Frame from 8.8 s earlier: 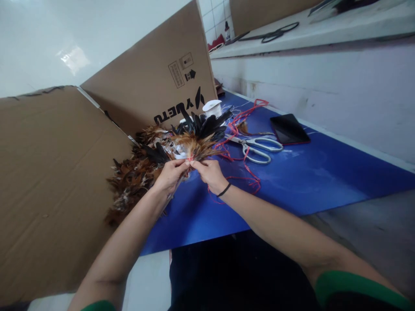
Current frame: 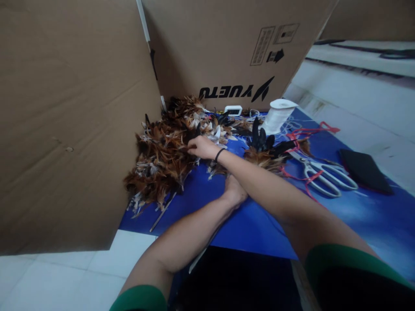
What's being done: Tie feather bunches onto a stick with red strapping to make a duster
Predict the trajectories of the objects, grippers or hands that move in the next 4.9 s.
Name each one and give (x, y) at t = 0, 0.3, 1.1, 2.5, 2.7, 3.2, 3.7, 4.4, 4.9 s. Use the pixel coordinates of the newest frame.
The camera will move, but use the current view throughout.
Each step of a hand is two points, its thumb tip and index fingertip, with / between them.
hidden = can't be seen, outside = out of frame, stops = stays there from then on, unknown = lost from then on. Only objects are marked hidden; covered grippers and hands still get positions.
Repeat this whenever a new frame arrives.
feather duster on a stick: (261, 159) (268, 153) (253, 159) (254, 157) (254, 157) (253, 157) (254, 155) (251, 152) (243, 146)
red strapping: (298, 179) (286, 228) (277, 201) (271, 202) (273, 206) (265, 203) (267, 201) (266, 195) (248, 171)
small brown feather bunch: (190, 147) (197, 132) (279, 145) (260, 160) (258, 161) (256, 162) (256, 162) hidden hidden
left hand: (247, 169)/(245, 167) (252, 183)/(250, 178) (248, 175)/(246, 175) (248, 172)/(246, 173) (248, 172)/(245, 173) (247, 173)/(244, 173) (252, 171)/(246, 173) (246, 169)/(242, 168) (241, 162)/(234, 161)
right hand: (189, 152)/(188, 153) (194, 133)/(197, 134) (272, 144)/(277, 138) (254, 168)/(261, 163) (255, 168)/(259, 165) (248, 172)/(255, 162) (248, 171)/(257, 164) (257, 161)/(265, 161) (248, 175)/(256, 162)

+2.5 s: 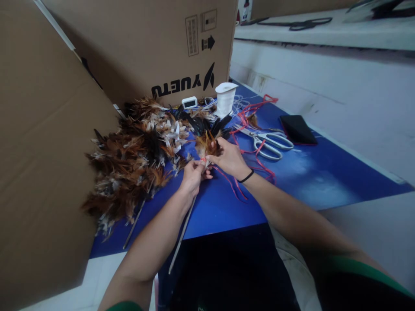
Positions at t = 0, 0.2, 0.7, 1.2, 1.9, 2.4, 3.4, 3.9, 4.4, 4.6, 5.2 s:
feather duster on a stick: (206, 146) (206, 147) (205, 147) (206, 145) (202, 142) (192, 139) (197, 137) (208, 132) (213, 125) stops
red strapping: (230, 182) (232, 185) (226, 185) (227, 182) (224, 178) (205, 160) (254, 161) (268, 161) (283, 160) (283, 159) (278, 159)
left hand: (205, 162)/(204, 163) (205, 162)/(203, 163) (205, 162)/(202, 163) (207, 160)/(204, 163) (202, 159)/(198, 159) (195, 155)/(189, 156) (198, 158)/(194, 156) (202, 157)/(202, 150) (205, 151)/(204, 144) (206, 146)/(202, 144) (210, 147)/(192, 139)
right hand: (208, 157)/(213, 151) (208, 157)/(211, 152) (204, 162)/(209, 151) (205, 161)/(212, 151) (208, 150)/(216, 148) (203, 164)/(209, 150) (202, 158)/(202, 163) (206, 151)/(211, 162) (209, 146)/(207, 156) (209, 145)/(207, 155) (208, 146)/(212, 158)

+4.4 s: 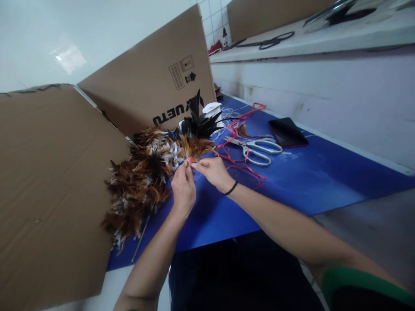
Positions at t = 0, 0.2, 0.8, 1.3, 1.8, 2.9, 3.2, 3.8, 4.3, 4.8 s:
feather duster on a stick: (193, 147) (193, 146) (191, 147) (194, 143) (190, 150) (194, 162) (197, 159) (197, 163) (200, 163) (200, 163)
red strapping: (246, 170) (245, 170) (244, 169) (245, 169) (229, 169) (209, 161) (211, 160) (227, 179) (238, 188) (236, 187)
small brown feather bunch: hidden hidden hidden hidden hidden (175, 189) (170, 191) (191, 169) (200, 174) (200, 176)
left hand: (189, 169)/(190, 162) (188, 165)/(188, 162) (193, 165)/(180, 160) (191, 160)/(180, 159) (195, 163)/(199, 169) (205, 182)/(202, 184) (207, 177)/(205, 182) (201, 174)/(203, 180) (205, 175)/(207, 181) (205, 176)/(207, 183)
right hand: (192, 164)/(194, 172) (192, 164)/(193, 171) (191, 164)/(198, 174) (193, 159)/(197, 170) (191, 165)/(200, 174) (179, 188)/(178, 190) (173, 189)/(175, 192) (193, 167)/(192, 166) (204, 174)/(201, 180) (205, 175)/(201, 176)

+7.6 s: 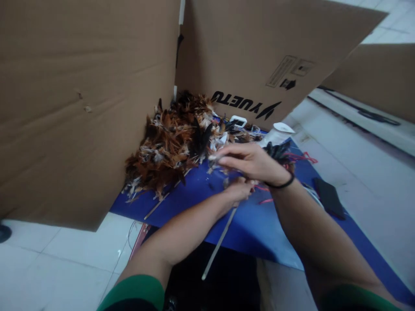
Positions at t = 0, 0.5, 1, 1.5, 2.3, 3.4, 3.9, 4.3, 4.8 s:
feather duster on a stick: (259, 168) (258, 166) (263, 168) (261, 168) (261, 163) (264, 157) (274, 151) (296, 149) (308, 150)
red strapping: (263, 190) (289, 209) (296, 217) (286, 204) (283, 200) (309, 206) (307, 205) (313, 208) (325, 210)
small brown feather bunch: (215, 157) (264, 176) (259, 176) (258, 176) hidden hidden hidden hidden hidden
left hand: (255, 179)/(257, 185) (253, 179)/(254, 184) (262, 183)/(257, 188) (264, 182)/(253, 188) (264, 176)/(253, 181) (257, 173)/(249, 178) (254, 168)/(249, 167) (272, 167)/(269, 154) (280, 165)/(280, 161)
right hand: (219, 162)/(214, 161) (272, 179)/(264, 179) (265, 180)/(258, 179) (262, 180)/(257, 179) (278, 165)/(278, 161) (258, 172)/(256, 179) unknown

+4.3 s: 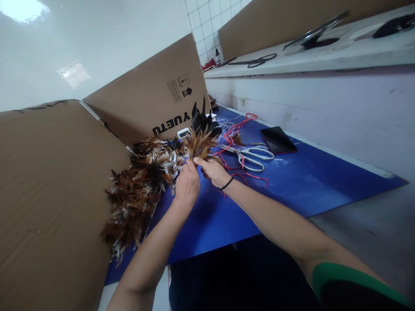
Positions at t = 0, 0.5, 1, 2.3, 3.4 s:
feather duster on a stick: (198, 145) (197, 145) (196, 147) (201, 144) (190, 155)
red strapping: (241, 175) (239, 174) (239, 174) (238, 176) (230, 176)
left hand: (191, 169)/(188, 159) (193, 165)/(193, 161) (192, 169)/(190, 160) (194, 166)/(196, 165) (194, 173)/(196, 176)

